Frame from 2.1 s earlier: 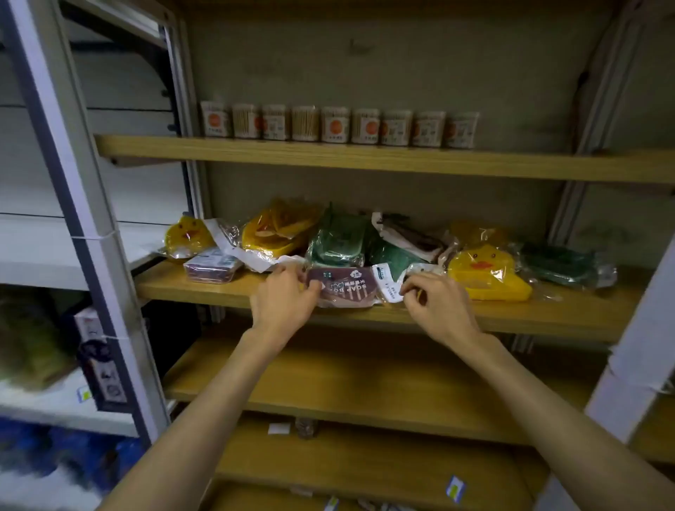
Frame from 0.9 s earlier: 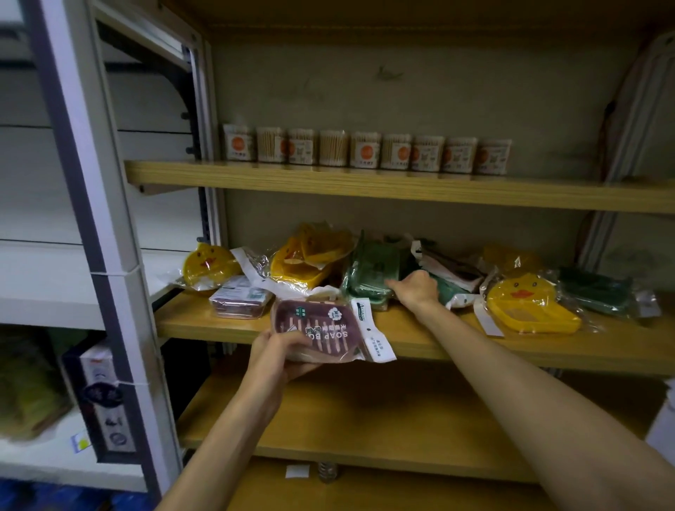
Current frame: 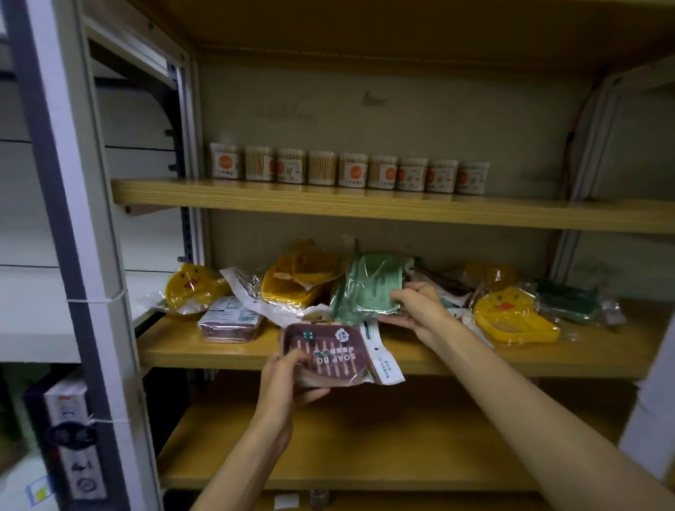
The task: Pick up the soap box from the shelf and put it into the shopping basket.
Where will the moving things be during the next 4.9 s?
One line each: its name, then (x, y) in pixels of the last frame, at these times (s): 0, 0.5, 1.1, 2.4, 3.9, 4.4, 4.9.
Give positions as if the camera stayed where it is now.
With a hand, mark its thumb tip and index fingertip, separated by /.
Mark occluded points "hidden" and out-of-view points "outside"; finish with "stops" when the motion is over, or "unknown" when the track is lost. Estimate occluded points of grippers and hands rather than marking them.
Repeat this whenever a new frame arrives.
brown soap box in plastic wrap: (327, 354) (384, 374) (671, 501) outside outside outside outside
green soap box in plastic wrap: (374, 284) (458, 348) outside outside outside outside outside
left hand: (310, 357)/(307, 349) (363, 372)/(369, 358) (639, 481)/(639, 469) outside outside outside outside
right hand: (387, 302)/(394, 287) (463, 351)/(458, 347) outside outside outside outside outside

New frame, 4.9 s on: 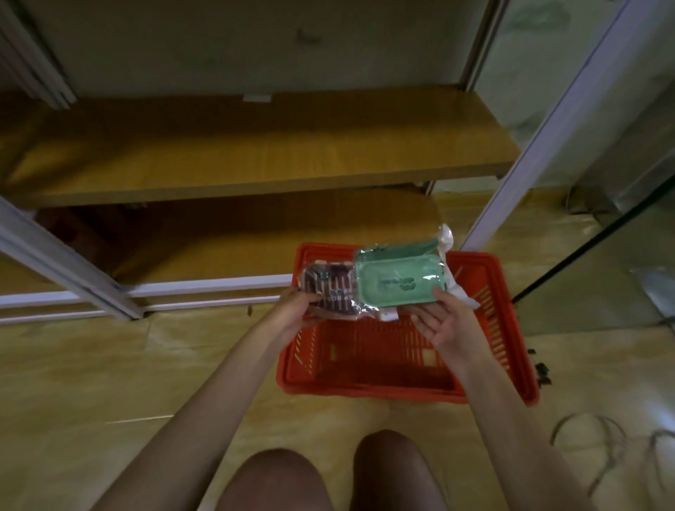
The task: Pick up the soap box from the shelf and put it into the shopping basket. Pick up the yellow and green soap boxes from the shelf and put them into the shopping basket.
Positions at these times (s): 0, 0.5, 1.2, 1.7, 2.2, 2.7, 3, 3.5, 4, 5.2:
brown soap box in plastic wrap: (330, 289) (344, 303) (349, 322) (334, 310) hidden hidden hidden hidden hidden hidden
green soap box in plastic wrap: (399, 276) (396, 286) (403, 326) (374, 318) (348, 314) (331, 304) (331, 304) (331, 304) (331, 304) hidden
left hand: (321, 300)/(325, 292) (332, 302)/(327, 300) (341, 312)/(348, 323) (350, 327)/(348, 335) (320, 314)/(328, 299) (306, 299)/(310, 279) (258, 227)/(263, 197) unknown
right hand: (428, 291)/(421, 288) (423, 301)/(420, 299) (433, 343)/(437, 337) (394, 339)/(397, 333) (362, 319)/(357, 321) (373, 306)/(371, 310) (324, 245)/(319, 235) unknown

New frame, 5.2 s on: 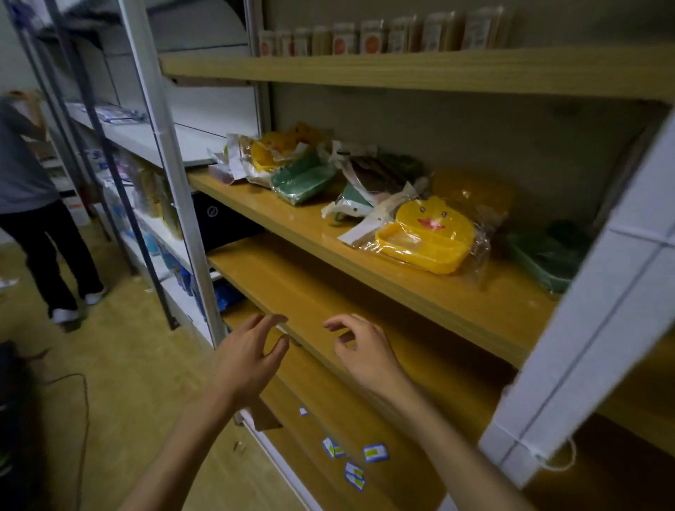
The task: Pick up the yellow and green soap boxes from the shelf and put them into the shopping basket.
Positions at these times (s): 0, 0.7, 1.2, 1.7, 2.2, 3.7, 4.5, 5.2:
second green soap box in plastic wrap: (304, 177) (304, 177) (304, 177) (304, 177) (300, 182) (287, 224) outside hidden
yellow duck soap box in plastic wrap: (290, 141) (290, 141) (290, 141) (290, 141) (293, 141) (260, 151) (401, 411) outside
left hand: (290, 334)/(288, 316) (226, 203)/(233, 192) (238, 156)/(243, 152) (280, 145)/(277, 149) (293, 141)/(288, 137) (252, 164)/(249, 154) (361, 402)/(384, 380) outside
right hand: (334, 338)/(322, 323) (236, 215)/(229, 210) (272, 168)/(263, 168) (304, 162)/(298, 164) (309, 177)/(321, 186) (304, 223)/(318, 219) outside unknown

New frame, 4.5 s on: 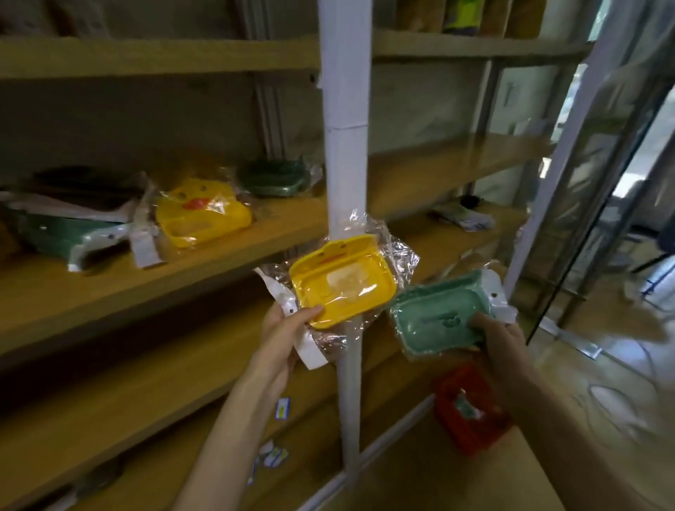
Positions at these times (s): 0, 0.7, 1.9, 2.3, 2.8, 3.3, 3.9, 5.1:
second green soap box in plastic wrap: (441, 315) (581, 308) (612, 283) (591, 287) (525, 327) (483, 382) (461, 407) (478, 407)
yellow duck soap box in plastic wrap: (342, 281) (494, 285) (553, 276) (533, 292) (491, 339) (471, 374) (468, 383) (487, 382)
left hand: (324, 306)/(312, 290) (472, 299)/(455, 289) (537, 291)/(519, 296) (515, 308)/(504, 310) (476, 352)/(469, 353) (454, 383)/(452, 383) (455, 393)/(448, 393) (480, 387)/(473, 389)
right hand: (465, 321)/(470, 306) (602, 319)/(598, 308) (626, 282)/(614, 282) (607, 291)/(600, 289) (534, 327)/(530, 325) (492, 383)/(488, 380) (471, 409)/(471, 406) (489, 384)/(486, 376)

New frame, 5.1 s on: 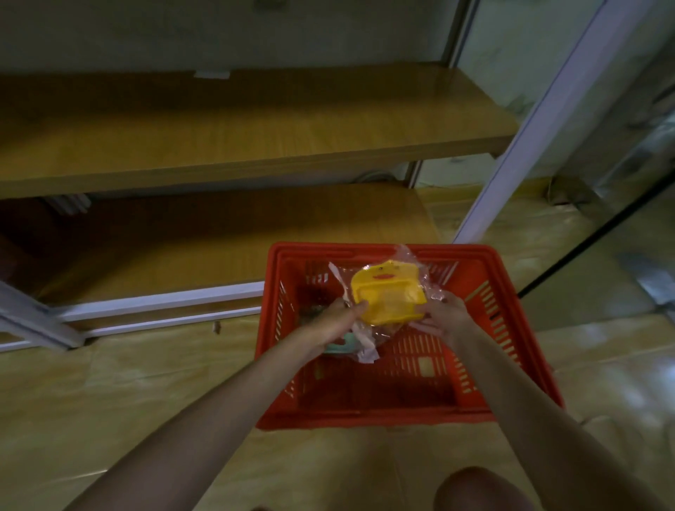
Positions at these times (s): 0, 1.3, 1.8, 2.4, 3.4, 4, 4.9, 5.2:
brown soap box in plastic wrap: hidden hidden (309, 329) (323, 327) (344, 316) (345, 276) (344, 282) (346, 285)
second green soap box in plastic wrap: (337, 339) (329, 321) (350, 330) (382, 328) (426, 336) (344, 324) (334, 317) (334, 317)
yellow duck soap box in plastic wrap: (388, 294) (400, 319) (400, 319) (400, 319) (400, 319) (400, 319) (406, 330) (387, 325)
left hand: (369, 299)/(362, 301) (325, 324)/(334, 339) (352, 346)/(331, 354) (344, 349)/(343, 351) (343, 347)/(363, 324) (343, 302)/(352, 294) (325, 315)/(354, 289) (335, 316)/(360, 293)
right hand: (413, 310)/(422, 295) (348, 334)/(351, 334) (368, 350)/(377, 343) (410, 344)/(410, 332) (456, 350)/(448, 335) (355, 338)/(355, 339) (425, 333)/(430, 324) (403, 337)/(403, 325)

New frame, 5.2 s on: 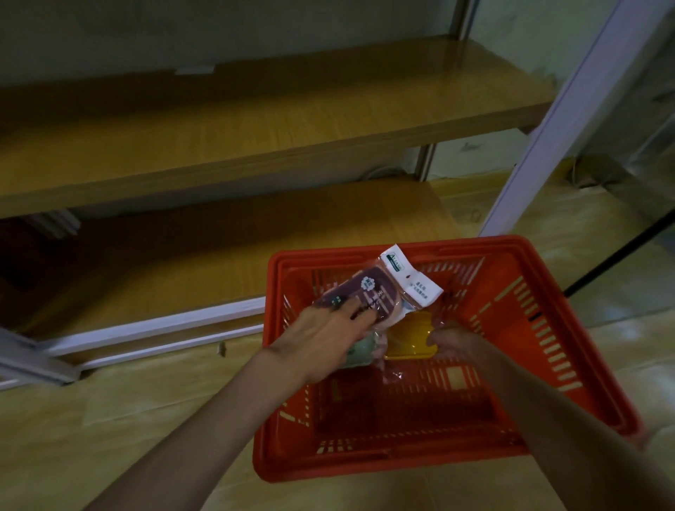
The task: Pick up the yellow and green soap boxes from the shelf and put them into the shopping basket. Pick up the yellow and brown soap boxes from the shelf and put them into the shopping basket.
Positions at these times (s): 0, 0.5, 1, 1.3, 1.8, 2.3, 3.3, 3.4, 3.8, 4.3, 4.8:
brown soap box in plastic wrap: (362, 296) (417, 338) (464, 362) (471, 351) (466, 352) (481, 353) (481, 353) (481, 353) hidden hidden hidden
left hand: (352, 334)/(379, 305) (394, 359)/(421, 352) (397, 376)/(431, 342) (388, 368)/(407, 346) (382, 378)/(399, 360) (367, 359)/(381, 331) unknown
right hand: (429, 348)/(428, 333) (466, 294)/(460, 315) (496, 364)/(492, 365) (486, 369)/(491, 370) (484, 364)/(494, 353) (480, 340)/(487, 341) unknown

